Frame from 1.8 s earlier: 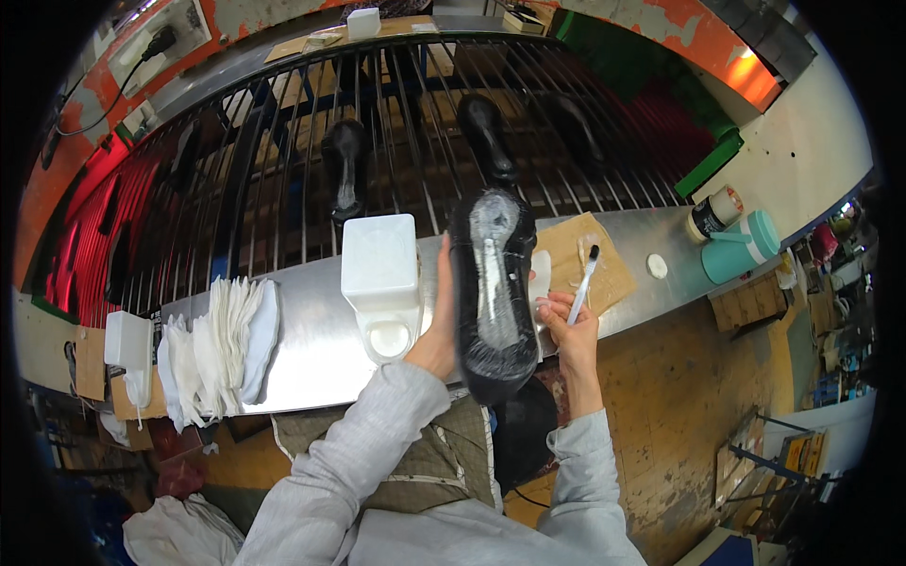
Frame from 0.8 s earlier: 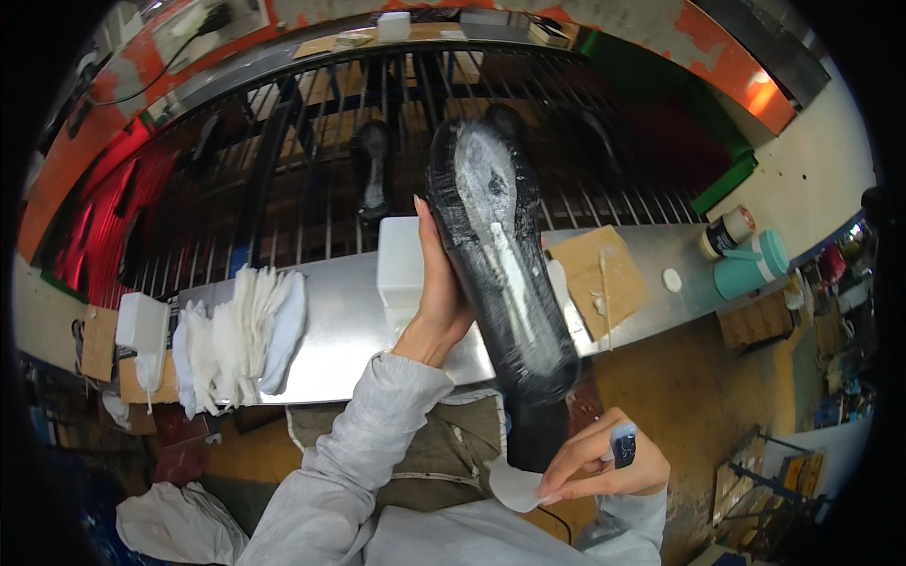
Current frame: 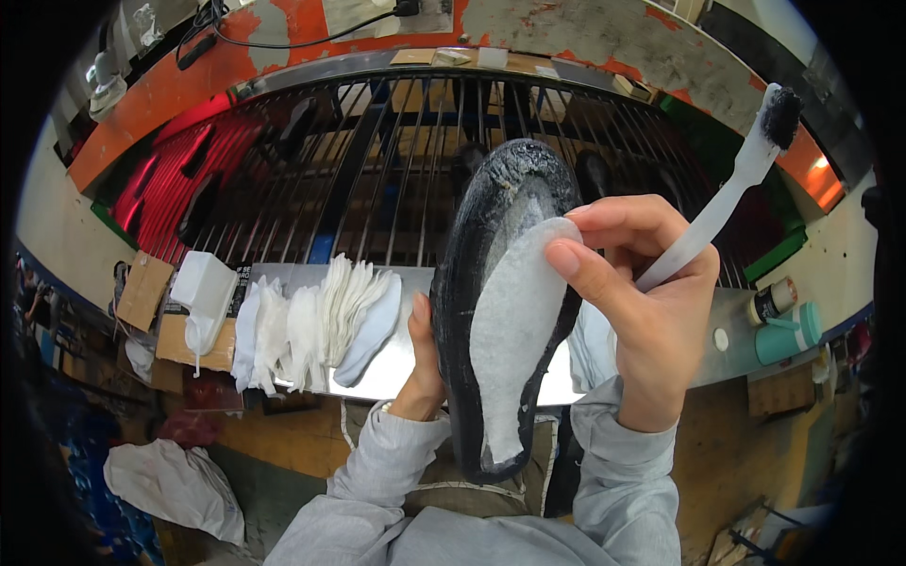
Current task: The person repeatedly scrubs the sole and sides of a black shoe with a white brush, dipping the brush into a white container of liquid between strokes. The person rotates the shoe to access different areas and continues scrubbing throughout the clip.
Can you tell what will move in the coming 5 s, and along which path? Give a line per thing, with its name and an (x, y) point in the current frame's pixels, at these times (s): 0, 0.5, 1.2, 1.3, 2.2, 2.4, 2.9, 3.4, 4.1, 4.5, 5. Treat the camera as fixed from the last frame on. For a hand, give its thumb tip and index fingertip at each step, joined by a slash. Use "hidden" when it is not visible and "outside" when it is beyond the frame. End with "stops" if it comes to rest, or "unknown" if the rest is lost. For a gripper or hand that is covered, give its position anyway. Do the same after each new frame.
black leather shoe on a last: (503, 304) (458, 346) (355, 363) (341, 363) (306, 363) (361, 367) (426, 362) (441, 368) (435, 366) (287, 247) (341, 182)
white brush with dark bristles: (719, 202) (596, 231) (547, 368) (542, 358) (547, 364) (553, 353) (494, 395) (530, 287) (511, 227) (610, 272) (650, 305)
white sole-shaped felt pad: (512, 328) (454, 333) (330, 330) (308, 335) (259, 354) (350, 344) (431, 361) (444, 371) (438, 360) (286, 198) (343, 160)
left hand: (406, 290)/(497, 252) (368, 315)/(454, 296) (310, 339)/(385, 320) (308, 341)/(381, 322) (279, 339)/(348, 311) (284, 348)/(356, 309) (304, 363)/(382, 314) (315, 361)/(391, 321) (343, 334)/(421, 307) (309, 225)/(343, 220) (321, 195)/(341, 188)
right hand: (547, 256)/(575, 218) (470, 359)/(532, 229) (574, 367)/(570, 358) (562, 368)/(562, 356) (562, 372)/(567, 361) (564, 354)/(565, 346) (515, 390)/(504, 351) (544, 311)/(555, 271) (523, 254)/(533, 228) (608, 285)/(613, 272) (643, 317)/(648, 309)

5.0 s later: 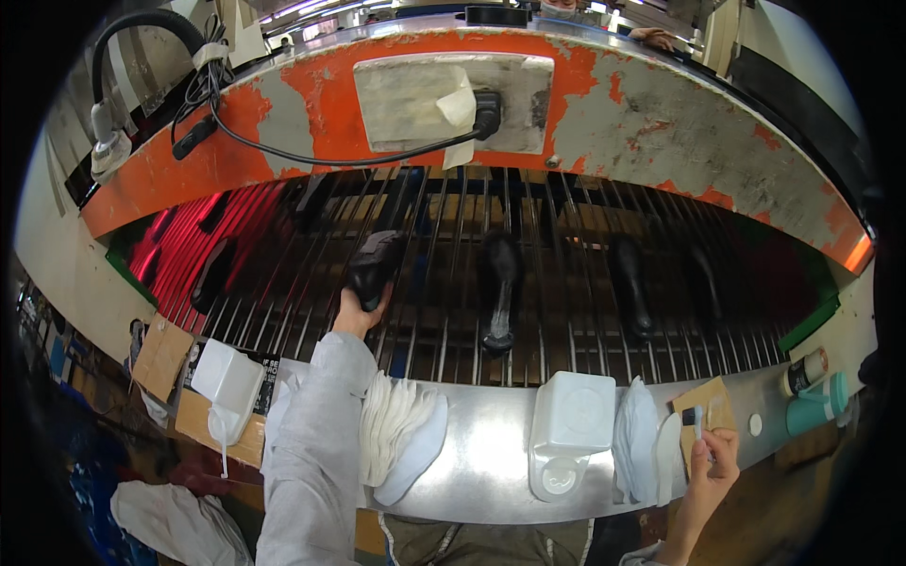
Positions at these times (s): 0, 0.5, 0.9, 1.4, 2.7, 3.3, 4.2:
black leather shoe on a last: (500, 291) (500, 291) (491, 309) (422, 507) outside (465, 543) (330, 551)
white brush with dark bristles: (699, 432) (680, 439) (700, 458) (600, 478) (604, 475) outside (586, 479)
white sole-shaped felt pad: (377, 242) (354, 263) stops
left hand: (353, 279)/(374, 273) (494, 277)/(466, 249) (507, 312)/(494, 273) (373, 454)/(436, 402) outside/(500, 491) (385, 504)/(440, 460) (240, 543)/(296, 452)
right hand: (692, 444)/(697, 435) (673, 448)/(679, 439) (694, 468)/(699, 459) (616, 485)/(622, 474) (602, 498)/(633, 468) outside/(564, 562) (601, 488)/(610, 478)

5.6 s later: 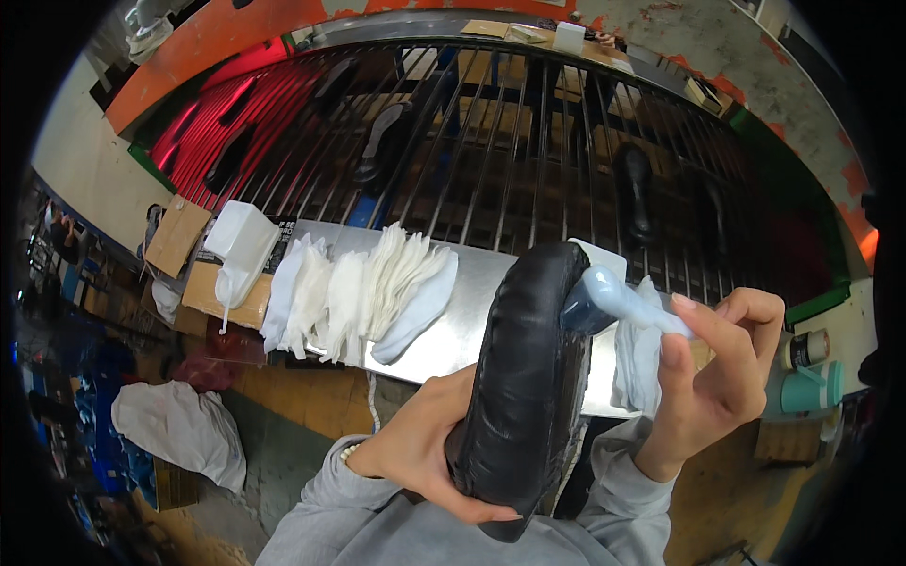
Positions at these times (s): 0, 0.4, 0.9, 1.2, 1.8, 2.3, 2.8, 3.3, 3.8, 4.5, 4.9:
black leather shoe on a last: (524, 385) (527, 377) (513, 366) (524, 376) (511, 365) (489, 349) (430, 339) (447, 341) (426, 341) (435, 344) (436, 362)
white brush with dark bristles: (644, 314) (646, 356) (618, 416) (636, 371) (618, 409) (609, 424) (604, 416) (605, 373) (604, 430) (596, 390) (601, 436)
left hand: (504, 507)/(535, 391) (505, 507)/(538, 379) (485, 521)/(542, 385) (499, 519)/(545, 378) (484, 516)/(522, 364) (473, 508)/(505, 376) (457, 462)/(445, 339) (478, 496)/(483, 371) (451, 469)/(447, 357) (395, 395)/(426, 310) (380, 339)/(429, 289)
right hand: (627, 346)/(677, 300) (619, 365)/(673, 305) (601, 416)/(644, 355) (615, 378)/(659, 309) (610, 404)/(644, 347) (603, 419)/(630, 367) (581, 424)/(605, 375) (580, 389)/(623, 336) (585, 441)/(610, 390) (582, 399)/(608, 350) (587, 445)/(603, 389)

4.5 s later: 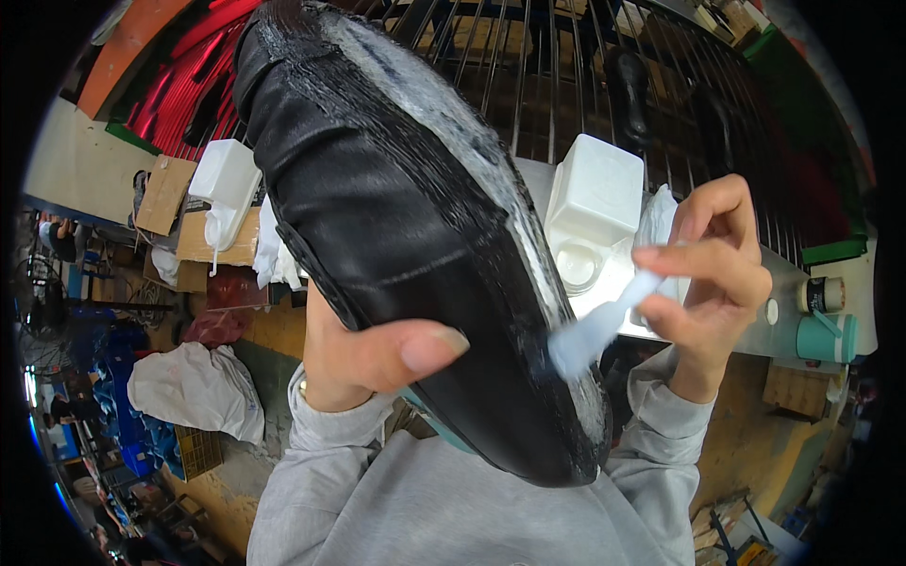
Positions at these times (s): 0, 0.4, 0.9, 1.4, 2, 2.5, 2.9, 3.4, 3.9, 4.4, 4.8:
black leather shoe on a last: (422, 248) (424, 270) (428, 270) (474, 319) (480, 334) (448, 373) (452, 372) (464, 373) (464, 380) (431, 364) (237, 162)
white brush with dark bristles: (623, 304) (630, 362) (624, 354) (615, 349) (583, 333) (518, 334) (509, 326) (487, 329) (515, 338) (604, 290) (606, 273)
left hand: (369, 311)/(413, 213) (343, 238)/(416, 190) (379, 249)/(420, 193) (418, 216)/(478, 215) (433, 228)/(511, 239) (468, 272)/(540, 279) (464, 283)/(536, 286) (509, 277)/(583, 290) (479, 284)/(566, 294) (425, 257)/(570, 339) (167, 379)/(165, 185)
right hand: (606, 316)/(636, 253) (612, 374)/(631, 304) (604, 360)/(625, 295) (595, 365)/(611, 296) (571, 341)/(581, 277) (524, 368)/(506, 284) (517, 353)/(496, 275) (506, 351)/(487, 267) (528, 358)/(508, 277) (598, 291)/(600, 237) (619, 286)/(634, 276)

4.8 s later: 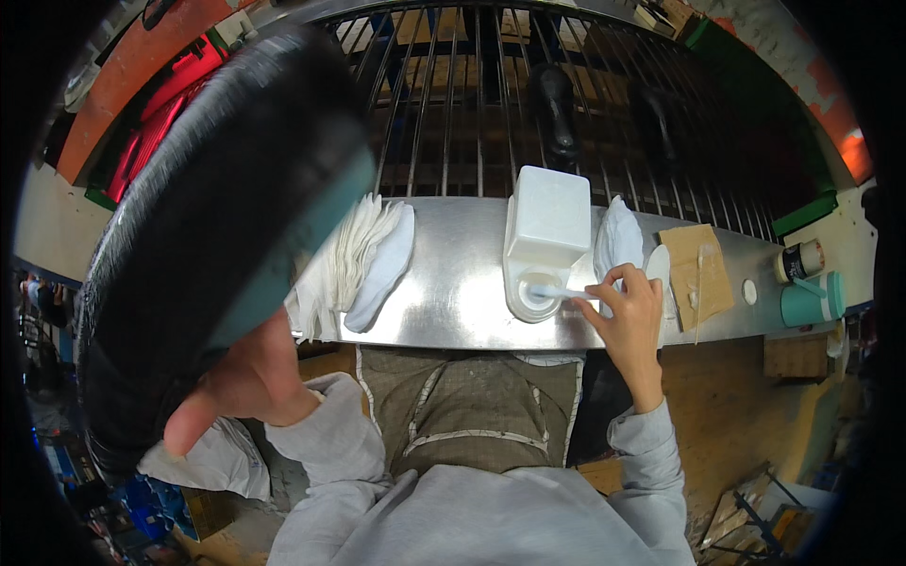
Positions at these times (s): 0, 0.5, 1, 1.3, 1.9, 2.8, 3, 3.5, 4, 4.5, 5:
black leather shoe on a last: (212, 241) (319, 289) (382, 253) (421, 274) (470, 290) (399, 279) (369, 273) (380, 269) (378, 282) (400, 285) (259, 317)
white brush with dark bristles: (569, 293) (584, 294) (546, 311) (574, 248) (612, 302) (584, 298) (583, 370) (580, 292) (586, 386) (588, 384) (576, 290)
left hand: (175, 434)/(151, 263) (336, 261)/(222, 228) (429, 278)/(359, 327) (475, 319)/(443, 415) (492, 347)/(500, 455) (468, 302)/(395, 314) (433, 278)/(341, 279) (456, 289)/(399, 320) (439, 268)/(342, 266) (440, 258)/(342, 238) (341, 279)/(236, 232)
right hand: (584, 303)/(597, 291) (604, 299)/(604, 291) (529, 338)/(562, 270) (543, 283)/(587, 210) (580, 314)/(625, 230) (558, 334)/(583, 276) (550, 375)/(573, 319) (554, 326)/(591, 252) (563, 395)/(586, 330) (565, 392)/(585, 333) (587, 300)/(598, 285)

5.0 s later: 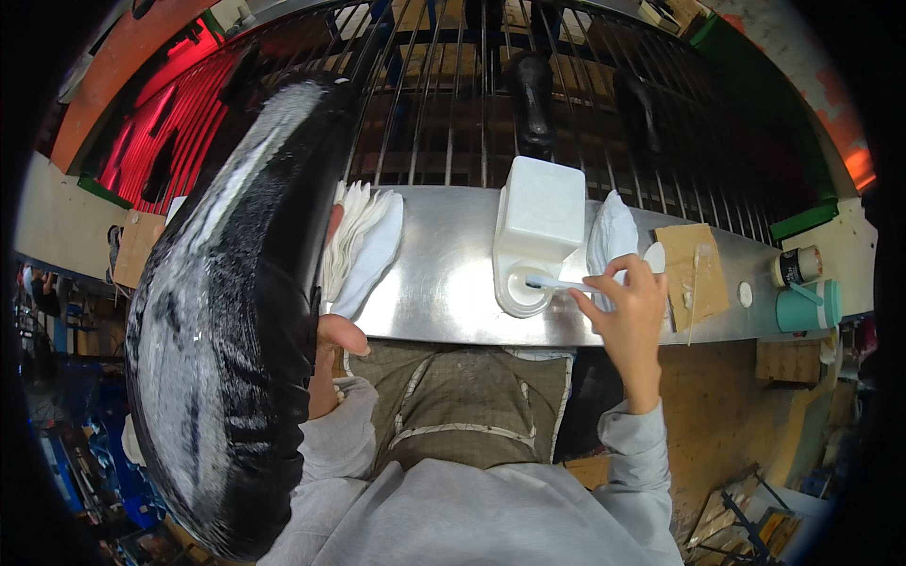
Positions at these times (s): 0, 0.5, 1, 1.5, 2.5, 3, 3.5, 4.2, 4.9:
black leather shoe on a last: (238, 311) (384, 285) (389, 292) (398, 302) (435, 321) (441, 347) (441, 378) (411, 386) (337, 345)
white brush with dark bristles: (569, 286) (587, 341) (527, 331) (564, 375) (564, 371) (498, 353) (486, 339) (499, 344) (716, 246)
left hand: (322, 272)/(216, 223) (372, 230)/(275, 185) (413, 258)/(313, 219) (422, 263)/(329, 214) (429, 280)/(348, 189) (457, 351)/(440, 266) (469, 390)/(504, 321) (394, 343)/(454, 325) (224, 349)/(308, 243)
right hand: (580, 296)/(591, 282) (578, 341)/(583, 314) (511, 368)/(542, 293) (535, 402)/(556, 320) (533, 401)/(551, 319) (484, 401)/(479, 298) (473, 367)/(473, 271) (502, 363)/(491, 312) (678, 262)/(677, 259)

